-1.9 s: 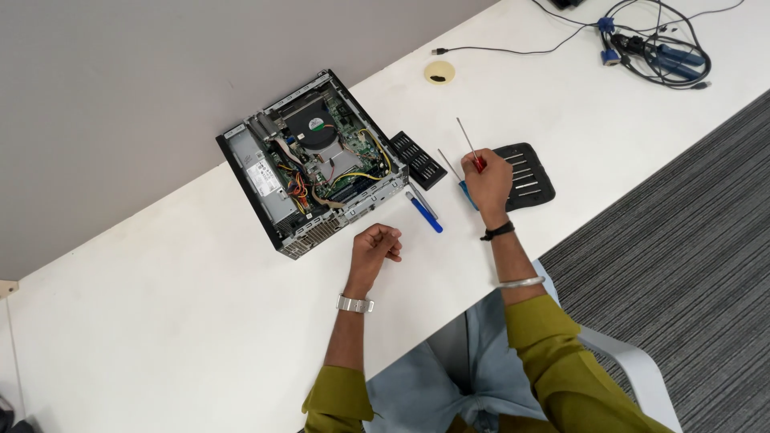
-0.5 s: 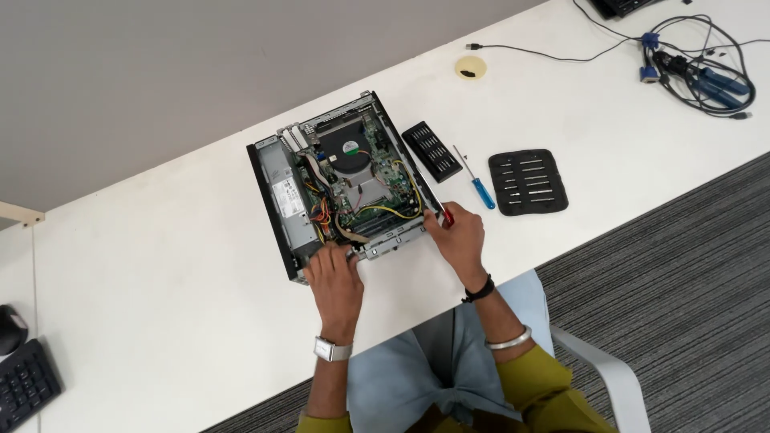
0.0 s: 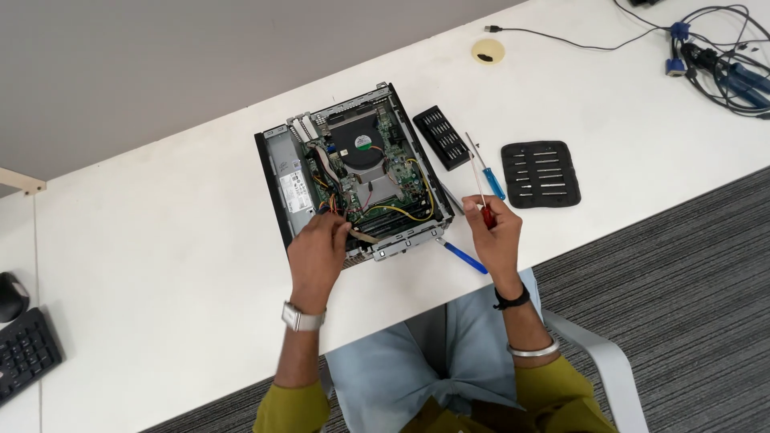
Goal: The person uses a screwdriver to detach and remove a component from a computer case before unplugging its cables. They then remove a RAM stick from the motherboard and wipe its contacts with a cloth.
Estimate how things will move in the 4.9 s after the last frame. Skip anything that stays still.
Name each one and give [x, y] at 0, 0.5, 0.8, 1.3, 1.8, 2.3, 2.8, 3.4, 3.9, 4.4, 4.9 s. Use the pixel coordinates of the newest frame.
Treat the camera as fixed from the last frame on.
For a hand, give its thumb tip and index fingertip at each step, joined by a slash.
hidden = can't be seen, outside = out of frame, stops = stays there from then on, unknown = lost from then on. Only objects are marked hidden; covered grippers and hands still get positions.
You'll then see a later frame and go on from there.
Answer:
red-handled screwdriver: [485, 204] [468, 248] [484, 249] [476, 219] [419, 247] [414, 260] [414, 265] [423, 263] [430, 261] [436, 250] [434, 251]
blue pry tool: [462, 255] [454, 257] [474, 236] [482, 196] [495, 205] stops
left hand: [341, 218]/[336, 219] [345, 222]/[349, 218] [347, 221]/[353, 211] [355, 224]/[361, 215] [351, 225]/[356, 217] [362, 227]/[360, 220] [363, 225]/[357, 223] [361, 224]/[358, 216] [334, 262]/[325, 258] [336, 247]/[326, 248] [336, 235]/[341, 218]
right hand: [468, 201]/[465, 201] [442, 252]/[466, 240] [475, 247]/[490, 246] [466, 210]/[471, 225] [416, 245]/[411, 233] [421, 251]/[414, 242] [421, 260]/[412, 249] [430, 255]/[430, 251] [425, 261]/[426, 249] [419, 253]/[426, 237] [417, 256]/[423, 247]

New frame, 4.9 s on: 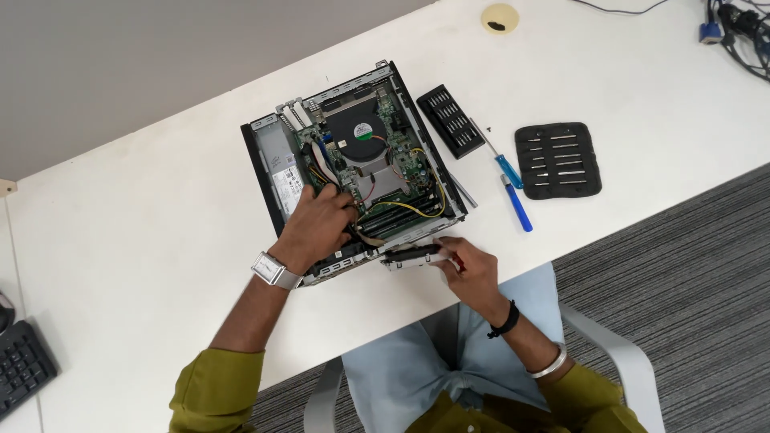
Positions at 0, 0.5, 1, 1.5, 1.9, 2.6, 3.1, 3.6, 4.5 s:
red-handled screwdriver: [452, 257] [435, 255] [471, 277] [538, 328] [512, 321] [489, 311] [487, 301] [521, 298] [525, 298]
metal port panel with cables: [415, 255] [412, 257] [459, 280] [517, 341] [493, 332] [486, 311] [483, 303] [511, 311] [519, 308]
left hand: [345, 239]/[351, 219] [344, 237]/[348, 219] [375, 235]/[379, 220] [427, 317]/[436, 278] [415, 286]/[424, 268] [363, 232]/[367, 226] [308, 194]/[305, 188] [356, 224]/[353, 205] [387, 240]/[379, 235]
right hand: [433, 262]/[441, 253] [423, 263]/[427, 242] [475, 282]/[468, 268] [524, 340]/[520, 322] [510, 332]/[498, 312] [503, 317]/[482, 299] [493, 307]/[474, 292] [531, 311]/[510, 303] [538, 309]/[514, 299]

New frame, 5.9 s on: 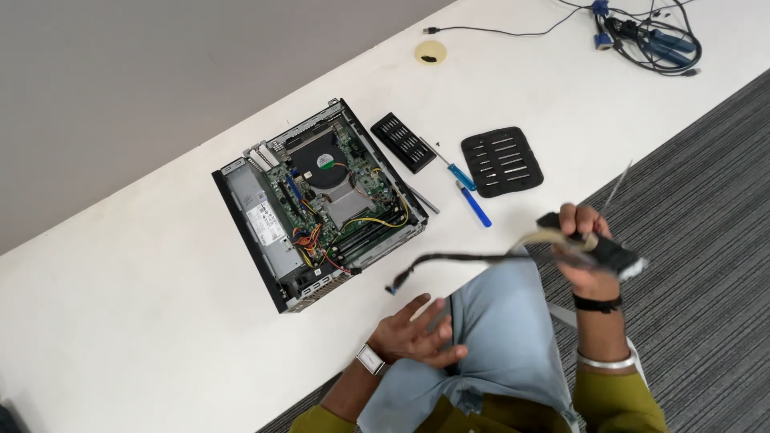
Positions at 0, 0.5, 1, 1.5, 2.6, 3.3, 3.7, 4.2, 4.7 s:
red-handled screwdriver: [598, 218] [548, 79] [532, 86] [408, 149] [485, 206] [488, 206] [479, 214] [475, 179] [486, 154]
teal-handled screwdriver: [454, 170] [454, 170] [454, 170] [454, 170] [454, 170] [454, 170] [454, 170] [444, 166] [448, 153]
metal port panel with cables: [596, 247] [516, 77] [510, 97] stops
yellow power cable: [373, 220] [373, 220] [373, 220] [364, 218] [301, 151] [338, 193] stops
left hand: [445, 319]/[463, 335] [404, 274]/[407, 258] [404, 271]/[403, 264] [344, 216]/[343, 207] [259, 156]/[253, 155] [318, 187]/[304, 162] [377, 221]/[372, 208] [374, 224]/[368, 217] [371, 224]/[365, 200]
right hand: [614, 255]/[585, 239] [521, 90]/[523, 72] [522, 95]/[518, 86] [400, 154]/[393, 144] [463, 220]/[474, 206] [471, 208]/[477, 206] [458, 220]/[470, 214] [455, 190]/[466, 179] [464, 168]/[473, 162]

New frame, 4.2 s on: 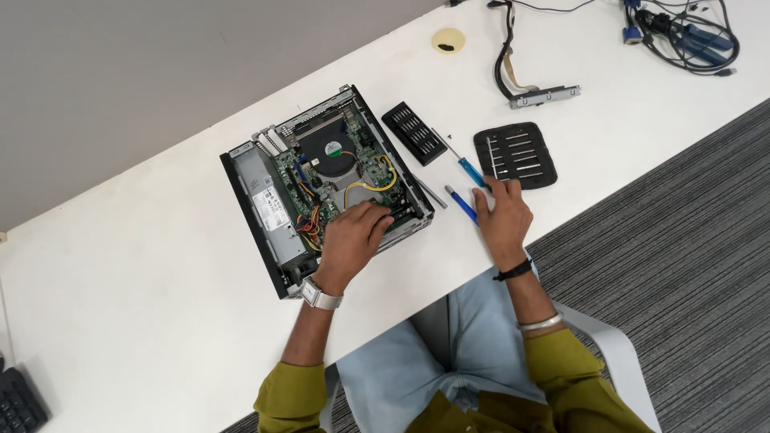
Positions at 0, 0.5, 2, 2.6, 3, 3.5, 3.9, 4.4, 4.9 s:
red-handled screwdriver: [497, 180] [511, 155] [451, 200] [449, 202] [446, 201] [419, 183] [412, 183] [410, 182] [408, 178]
teal-handled screwdriver: [466, 165] [471, 152] [302, 240] [298, 248] [304, 246] stops
left hand: [391, 221]/[386, 214] [390, 222]/[385, 197] [319, 231]/[312, 234] [314, 236]/[306, 240] [321, 235]/[313, 238] stops
right hand: [475, 191]/[487, 179] [486, 168]/[497, 163] [452, 199]/[442, 197] [448, 203]/[441, 198] [443, 203]/[435, 199] [408, 185]/[415, 175] [401, 185]/[410, 176] stops

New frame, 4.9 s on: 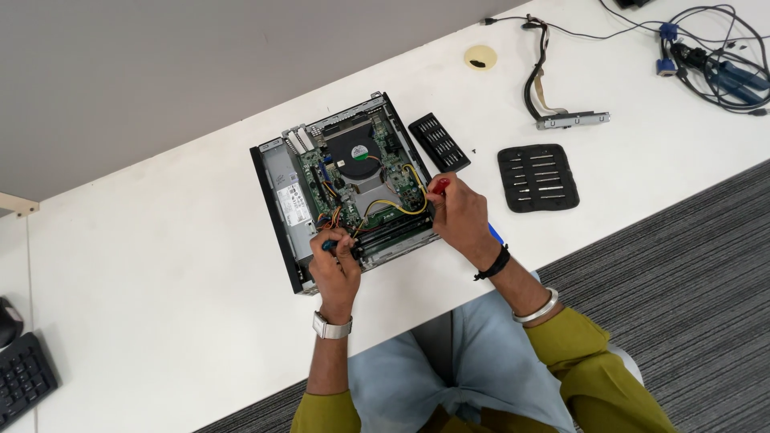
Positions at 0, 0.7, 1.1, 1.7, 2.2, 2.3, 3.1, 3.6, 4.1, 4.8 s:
red-handled screwdriver: [438, 189] [434, 184] [434, 186] [437, 185] [421, 227] [393, 234] [406, 206] [540, 157] [526, 171] [451, 201]
teal-handled screwdriver: [330, 245] [330, 244] [326, 244] [328, 234] [299, 250] [293, 254] [294, 254] [300, 249] [302, 248] [319, 240]
blue RAM stick: hidden hidden [392, 230] [392, 230] [392, 230] [390, 228] [380, 214] [509, 159] [496, 182] [501, 181]
left hand: [346, 234]/[337, 236] [345, 235]/[337, 236] [341, 233]/[334, 235] [342, 229]/[339, 230] [317, 236]/[310, 236] [305, 242]/[301, 242] [307, 243]/[302, 240] [310, 239]/[305, 236] [312, 237]/[307, 234] [335, 233]/[330, 230]
right hand: [430, 190]/[435, 190] [425, 188]/[432, 186] [427, 188]/[433, 185] [428, 188]/[436, 185] [417, 233]/[421, 228] [398, 243]/[400, 234] [393, 216]/[395, 206] [519, 162]/[515, 164] [515, 164]/[523, 183] [442, 204]/[442, 212]

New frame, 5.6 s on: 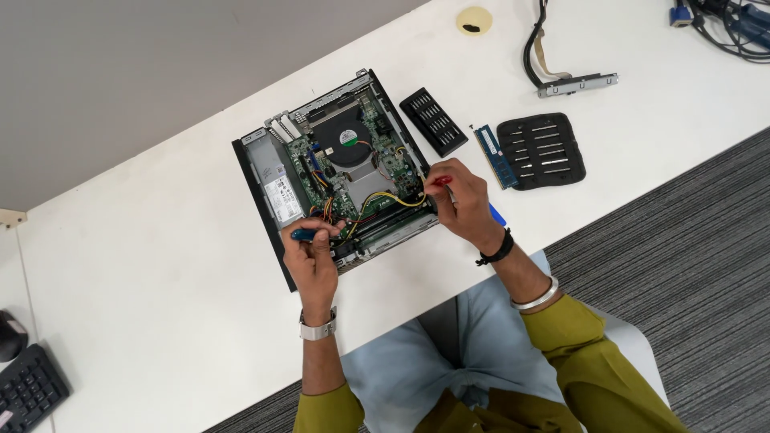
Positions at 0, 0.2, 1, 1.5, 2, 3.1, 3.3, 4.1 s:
red-handled screwdriver: [440, 182] [444, 181] [441, 186] [436, 186] [442, 182] [386, 216] [390, 222] [519, 117]
teal-handled screwdriver: [307, 235] [312, 236] [317, 232] [318, 233] [318, 233] [275, 255] stops
blue RAM stick: [386, 219] [386, 219] [386, 219] [386, 219] [386, 219] [391, 225] [392, 226] [479, 128]
left hand: [324, 229]/[318, 224] [328, 229]/[321, 223] [337, 224]/[331, 220] [337, 226]/[330, 220] [337, 226]/[332, 220] [284, 245]/[281, 238] stops
right hand: [428, 181]/[430, 182] [431, 180]/[433, 181] [426, 190]/[431, 192] [423, 189]/[426, 190] [425, 184]/[431, 183] [385, 222]/[391, 214] [393, 232]/[398, 222] [491, 133]/[490, 137]

